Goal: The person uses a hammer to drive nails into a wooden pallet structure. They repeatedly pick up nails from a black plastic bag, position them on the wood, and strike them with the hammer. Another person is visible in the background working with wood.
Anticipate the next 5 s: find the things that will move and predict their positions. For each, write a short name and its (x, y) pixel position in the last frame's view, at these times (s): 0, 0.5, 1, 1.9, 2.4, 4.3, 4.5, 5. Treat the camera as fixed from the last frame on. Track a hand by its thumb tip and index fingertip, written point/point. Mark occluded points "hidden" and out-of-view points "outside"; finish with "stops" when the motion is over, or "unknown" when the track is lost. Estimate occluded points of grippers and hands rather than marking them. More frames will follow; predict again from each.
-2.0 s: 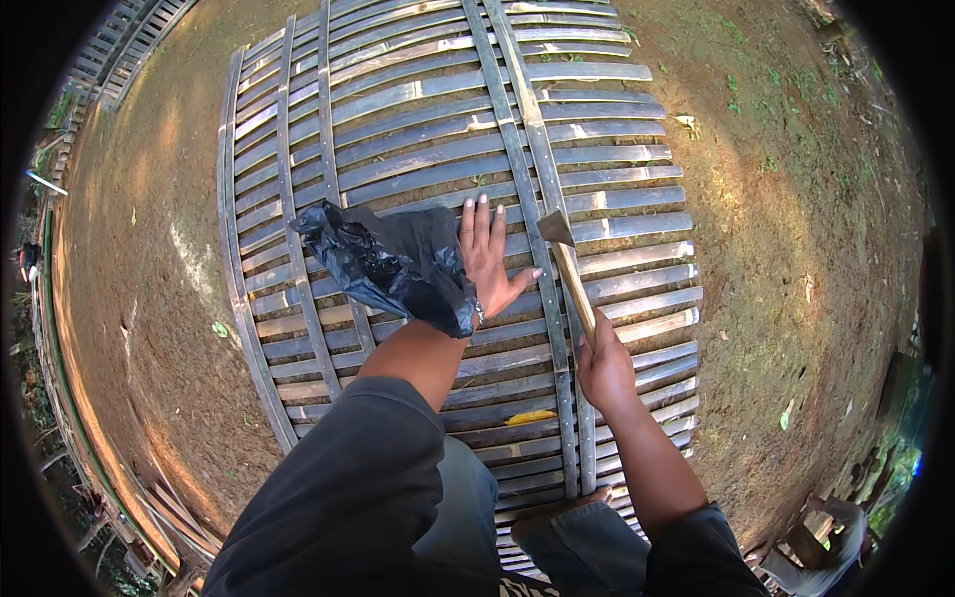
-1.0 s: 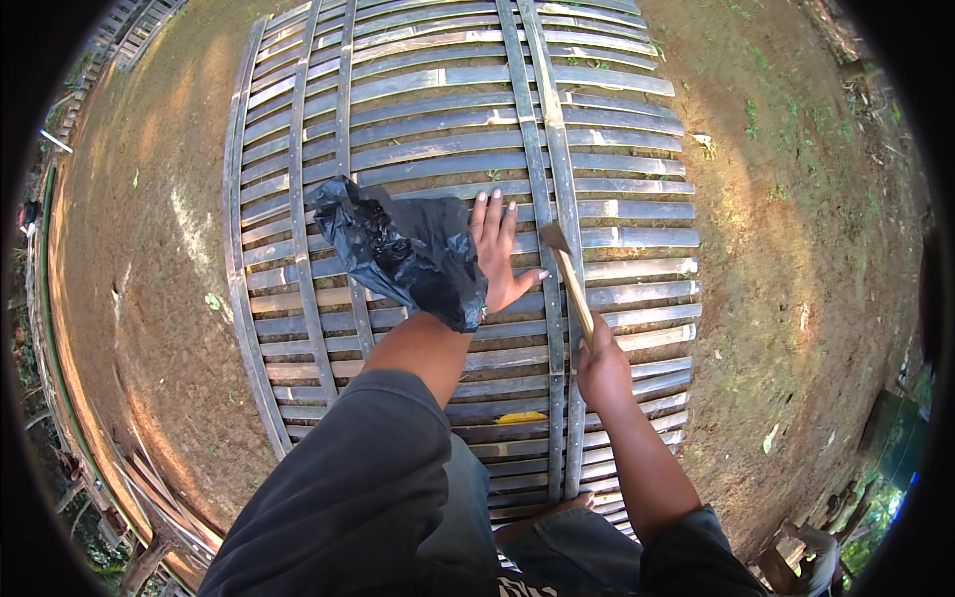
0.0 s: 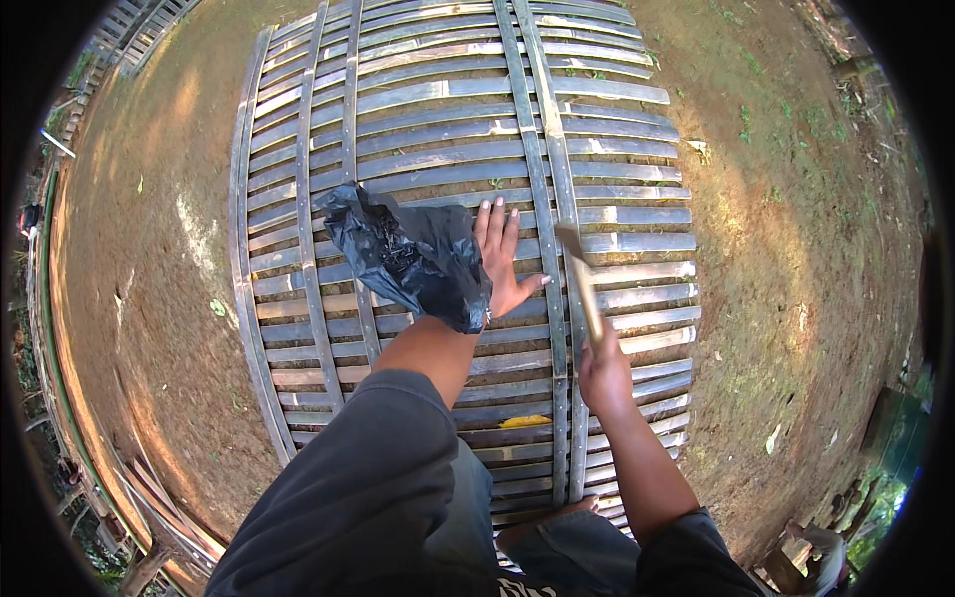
wooden-handled hatchet hammer: (582, 284) (589, 333) (587, 336) (582, 336) (581, 337) (589, 254) stops
black plastic bag of nails: (409, 255) (409, 255) (406, 212) (395, 232) stops
small metal nail: hidden hidden hidden (372, 304) (523, 268) (543, 217) stops
left hand: (540, 278)/(511, 212) (526, 367)/(532, 335) (409, 235)/(412, 219) (376, 300)/(365, 283) (524, 270)/(523, 259) (538, 223)/(534, 223) stops
right hand: (588, 344)/(601, 317) (559, 392)/(572, 377) (555, 390)/(569, 376) (552, 392)/(566, 376) (550, 391)/(565, 374) (595, 319)/(603, 285) stops

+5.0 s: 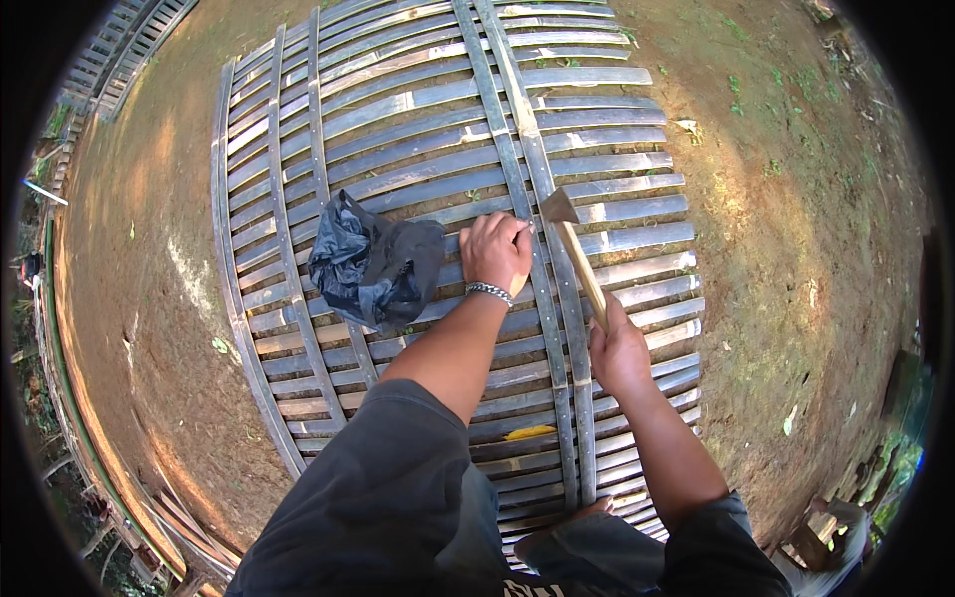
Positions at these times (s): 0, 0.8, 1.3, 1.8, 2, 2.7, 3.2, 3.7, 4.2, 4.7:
wooden-handled hatchet hammer: (577, 257) (569, 262) (601, 258) (568, 251) (589, 271) (599, 322) stops
black plastic bag of nails: (376, 266) (376, 266) (376, 266) (376, 266) (376, 266) (376, 234) (384, 241) (372, 262) stops
small metal nail: hidden hidden hidden hidden hidden hidden hidden (297, 274) (501, 330) (512, 196)
left hand: (528, 229)/(521, 230) (530, 283)/(484, 222) (531, 285)/(483, 221) (532, 285)/(484, 221) (530, 281)/(484, 217) (388, 265)/(388, 250) (385, 249)/(381, 236) (312, 273)/(304, 268) (502, 331)/(503, 321) (509, 199)/(505, 195)
right hand: (596, 324)/(601, 292) (591, 321)/(602, 286) (593, 322)/(609, 287) (590, 322)/(596, 293) (587, 341)/(598, 317) (566, 376)/(578, 370) (566, 380)/(580, 370) stops

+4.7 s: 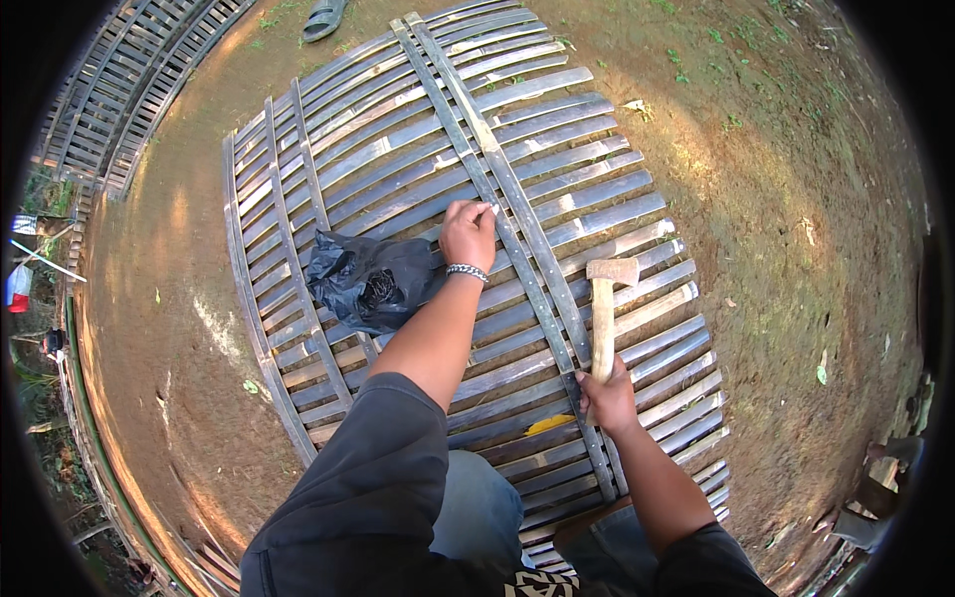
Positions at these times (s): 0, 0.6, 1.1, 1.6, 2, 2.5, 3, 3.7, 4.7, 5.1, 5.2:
wooden-handled hatchet hammer: (603, 313) (575, 297) (542, 232) (546, 223) (536, 232) (568, 212) (576, 262) (568, 254) (550, 227) (552, 222) (596, 210)
left hand: (492, 212)/(488, 209) (500, 214)/(495, 214) (503, 212)/(498, 217) (502, 214)/(499, 216) (501, 214)/(498, 216) (502, 210)/(498, 213) (486, 249)/(455, 223) (485, 246)/(452, 220) unknown
right hand: (579, 376)/(592, 363) (577, 361)/(588, 336) (573, 289)/(573, 254) (574, 282)/(573, 247) (576, 285)/(575, 250) (582, 275)/(588, 238) (587, 329)/(597, 298) (575, 315)/(587, 284) (574, 289)/(577, 250) stops

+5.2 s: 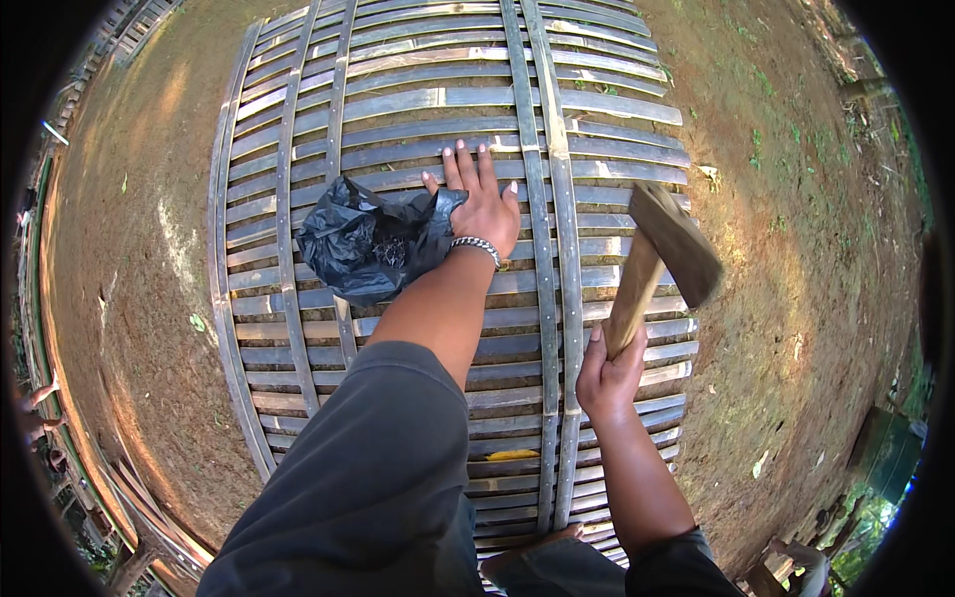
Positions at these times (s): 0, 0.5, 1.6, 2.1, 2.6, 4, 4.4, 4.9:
wooden-handled hatchet hammer: (645, 269) (571, 259) (588, 355) (583, 351) (577, 347) (584, 350) (578, 355) (578, 362)
black plastic bag of nails: (375, 240) (375, 240) (375, 240) (392, 233) (387, 237) (376, 241) stops
small metal nail: hidden hidden hidden hidden hidden (512, 322) (526, 192) (541, 187)
right hand: (591, 333)/(612, 302) (581, 331)/(595, 300) (551, 413)/(565, 399) (547, 410)/(561, 394) (544, 409)/(559, 392) (550, 411)/(565, 394) (543, 419)/(559, 397) (546, 425)/(561, 404)

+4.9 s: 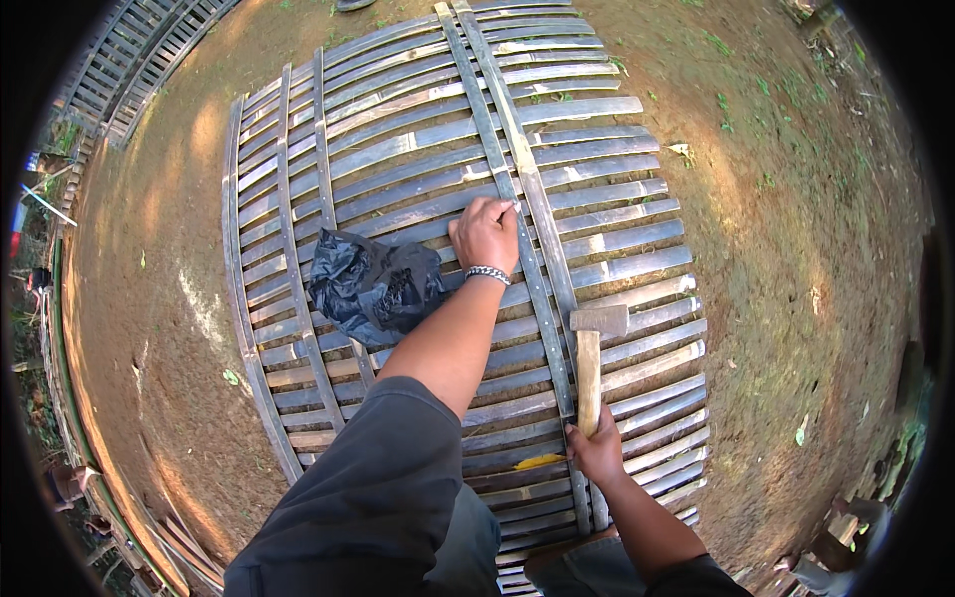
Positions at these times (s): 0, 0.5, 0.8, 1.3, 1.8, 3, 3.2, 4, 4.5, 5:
wooden-handled hatchet hammer: (589, 363) (565, 267) (547, 235) (546, 230) (559, 219) (545, 242) (581, 211) (561, 240) (584, 217) (581, 317)
left hand: (513, 209)/(510, 209) (515, 210)/(512, 211) (516, 210)/(512, 212) (515, 210)/(511, 214) (515, 212)/(511, 215) (470, 173)/(445, 150) unknown
right hand: (568, 428)/(580, 406) (569, 342)/(582, 306) (566, 310)/(579, 271) (567, 302)/(580, 265) (570, 301)/(582, 263) (571, 311)/(577, 270) (576, 296)/(586, 253) (582, 304)/(590, 270) (584, 293)/(595, 259) (577, 382)/(590, 354)

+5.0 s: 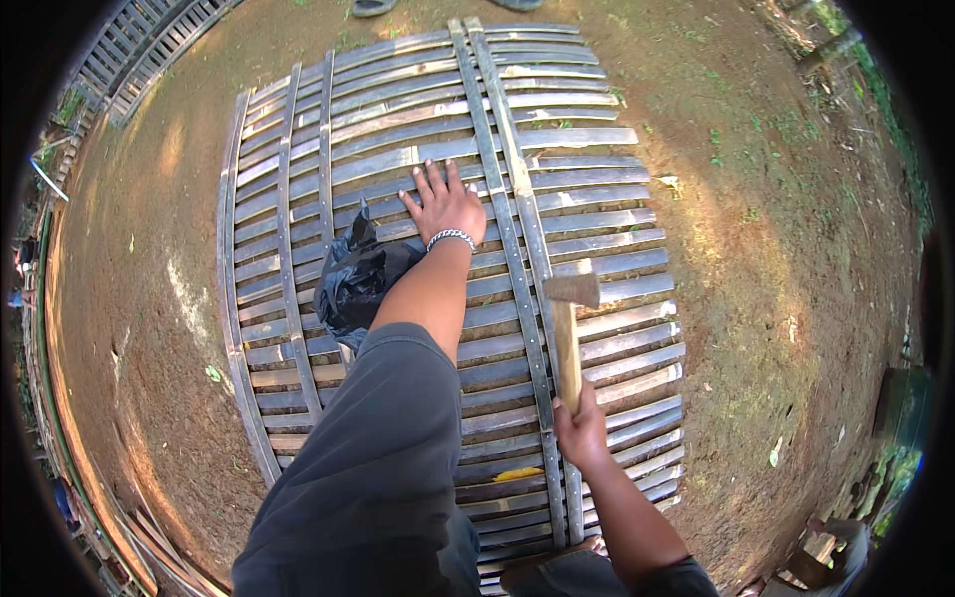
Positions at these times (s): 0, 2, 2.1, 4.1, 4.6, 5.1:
wooden-handled hatchet hammer: (566, 337) (596, 259) (602, 256) (604, 292) (628, 182) (593, 204)
black plastic bag of nails: (363, 281) (363, 281) (363, 281) (382, 280) (311, 320) (311, 320)
small metal nail: hidden hidden hidden hidden (456, 286) (540, 286)
right hand: (559, 399)/(572, 373) (623, 322)/(634, 304) (629, 318)/(638, 299) (620, 364)/(622, 340) (604, 274)/(603, 258) (555, 330)/(558, 321)

